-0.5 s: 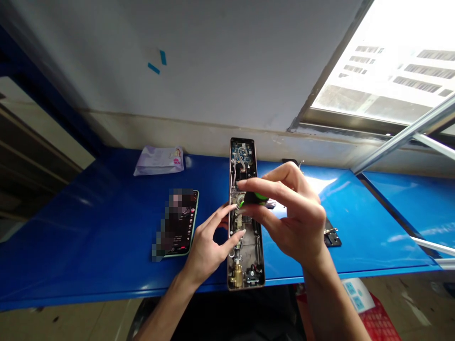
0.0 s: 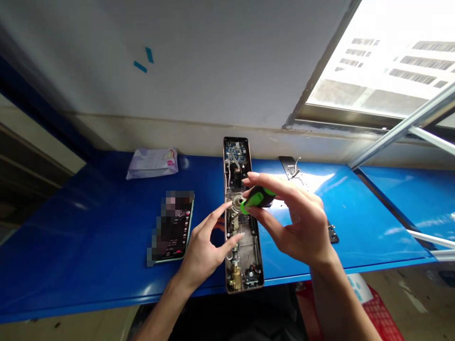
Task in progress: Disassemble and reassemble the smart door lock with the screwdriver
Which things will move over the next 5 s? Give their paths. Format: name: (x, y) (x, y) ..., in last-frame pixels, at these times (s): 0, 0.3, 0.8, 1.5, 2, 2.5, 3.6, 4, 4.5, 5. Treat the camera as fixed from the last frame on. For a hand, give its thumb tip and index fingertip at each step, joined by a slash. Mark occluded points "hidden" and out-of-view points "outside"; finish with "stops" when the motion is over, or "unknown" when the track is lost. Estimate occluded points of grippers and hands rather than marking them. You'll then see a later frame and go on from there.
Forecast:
green and black screwdriver: (255, 200) (316, 185) (331, 180) (330, 176) (330, 169) (307, 181) (271, 201) (261, 203) (258, 192) (258, 187)
small black screw: hidden hidden hidden (282, 198) (259, 201) (249, 214) hidden hidden hidden hidden
left hand: (238, 232)/(231, 204) (253, 216)/(254, 197) (278, 205)/(278, 205) (280, 203)/(282, 198) (260, 201)/(261, 202) (248, 217)/(249, 216) (225, 225)/(225, 202) (219, 219)/(214, 196) (223, 214)/(221, 194) (226, 216)/(223, 194)
right hand: (251, 208)/(252, 177) (302, 191)/(358, 160) (319, 184)/(342, 162) (318, 180)/(349, 158) (324, 166)/(365, 141) (304, 179)/(342, 151) (259, 212)/(288, 178) (253, 215)/(270, 179) (269, 198)/(265, 168) (271, 192)/(263, 161)

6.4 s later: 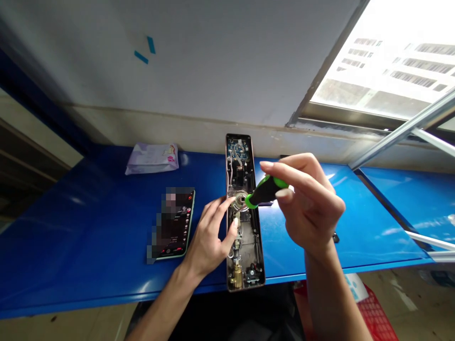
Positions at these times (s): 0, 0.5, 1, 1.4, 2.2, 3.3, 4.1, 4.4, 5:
green and black screwdriver: (262, 193) (266, 188) (267, 192) (270, 192) (256, 198) (332, 178) (330, 176) (330, 177) (345, 160)
left hand: (234, 219)/(236, 199) (233, 219)/(236, 199) (233, 220)/(236, 198) (234, 220)/(237, 198) (234, 223)/(237, 199) (278, 198)/(280, 204) (278, 199)/(279, 207) (279, 199)/(280, 205) (285, 192)/(281, 196)
right hand: (271, 192)/(265, 163) (279, 192)/(276, 161) (266, 199)/(275, 170) (260, 199)/(267, 168) (250, 217)/(237, 199) (324, 179)/(342, 161) (320, 178)/(332, 165) (322, 177)/(336, 163) (347, 156)/(376, 140)

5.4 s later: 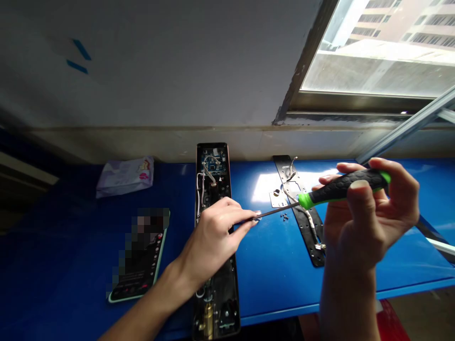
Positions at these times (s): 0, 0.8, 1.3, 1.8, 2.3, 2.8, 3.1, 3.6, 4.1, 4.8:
green and black screwdriver: (326, 193) (296, 233) (290, 232) (284, 224) (287, 281) (262, 279) (250, 271) (230, 299) (221, 316) (224, 291)
small black screw: (255, 218) (231, 259) (227, 261) (224, 248) hidden hidden hidden hidden hidden hidden
left hand: (253, 222)/(262, 214) (227, 265)/(238, 256) (226, 265)/(231, 260) (223, 251)/(229, 248) (231, 256)/(236, 245) (212, 260)/(219, 242) (213, 259)/(218, 238) stops
right hand: (347, 181)/(375, 166) (321, 216)/(343, 194) (306, 211)/(328, 193) (282, 227)/(322, 186) unknown

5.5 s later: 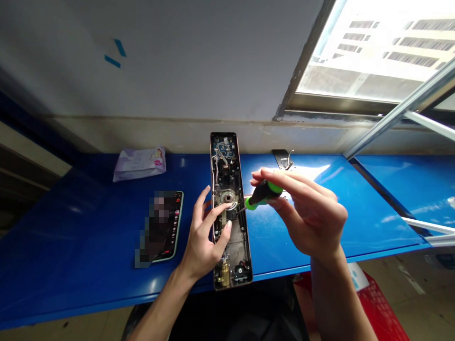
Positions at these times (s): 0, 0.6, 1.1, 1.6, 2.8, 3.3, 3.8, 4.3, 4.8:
green and black screwdriver: hidden hidden hidden hidden hidden (299, 180) (261, 186) (258, 182) (257, 188)
open smart door lock body: (230, 209) (230, 209) (230, 209) (230, 209) (230, 209) (230, 209) (231, 196) (235, 190) (234, 189)
left hand: (227, 222)/(231, 206) (227, 222)/(230, 206) (227, 222)/(231, 206) (226, 223)/(231, 206) (227, 221)/(231, 207) (225, 211)/(229, 200) (229, 203)/(233, 192) (234, 195)/(236, 184) (231, 197)/(230, 180)
right hand: (268, 200)/(264, 173) (275, 198)/(264, 170) (259, 211)/(255, 177) (258, 222)/(248, 196) (259, 223)/(256, 211) (306, 179)/(323, 181) (258, 194)/(271, 204) (257, 192)/(259, 193) (256, 190)/(257, 189)

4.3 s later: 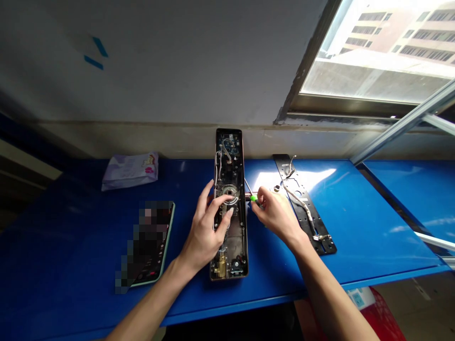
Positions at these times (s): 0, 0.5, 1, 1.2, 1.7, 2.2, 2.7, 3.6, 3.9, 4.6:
square metal plate with hole: (277, 189) (277, 189) (277, 189) (277, 189) (277, 189) (277, 189) (277, 189) (277, 189) (277, 189) (263, 190)
left hand: (228, 211)/(231, 198) (225, 214)/(224, 194) (232, 223)/(235, 202) (234, 225)/(237, 204) (232, 224)/(236, 205) (231, 226)/(236, 206) (230, 226)/(235, 207) (226, 222)/(234, 207) (239, 219)/(250, 209) (271, 215)/(278, 210)
right hand: (255, 204)/(258, 205) (254, 202)/(255, 201) (253, 199)/(258, 201) (252, 200)/(259, 203) (251, 199)/(259, 205) (255, 195)/(261, 209) (256, 195)/(261, 206) (260, 195)/(259, 193) (276, 188)/(275, 184) unknown

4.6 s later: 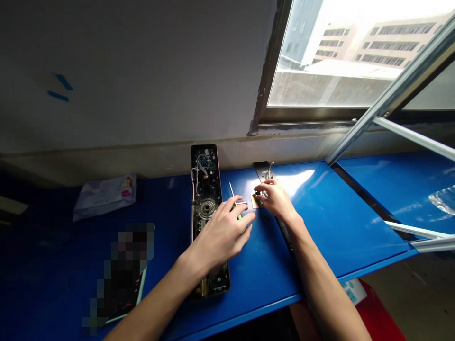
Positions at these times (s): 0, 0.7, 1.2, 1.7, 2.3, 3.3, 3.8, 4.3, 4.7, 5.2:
square metal plate with hole: (236, 204) (214, 209) (206, 217) (208, 228) (207, 240) stops
white wrapped cable: (270, 172) (270, 172) (270, 172) (270, 172) (270, 172) (273, 200) (245, 202) (218, 230) (226, 223) (260, 191)
left hand: (249, 226)/(256, 220) (185, 209)/(191, 193) (191, 205)/(192, 191) (190, 208)/(188, 192) (190, 210)/(188, 192) (261, 214)/(264, 210) (227, 193)/(233, 172) (198, 196)/(207, 189) (197, 194)/(206, 183) (191, 192)/(186, 174)

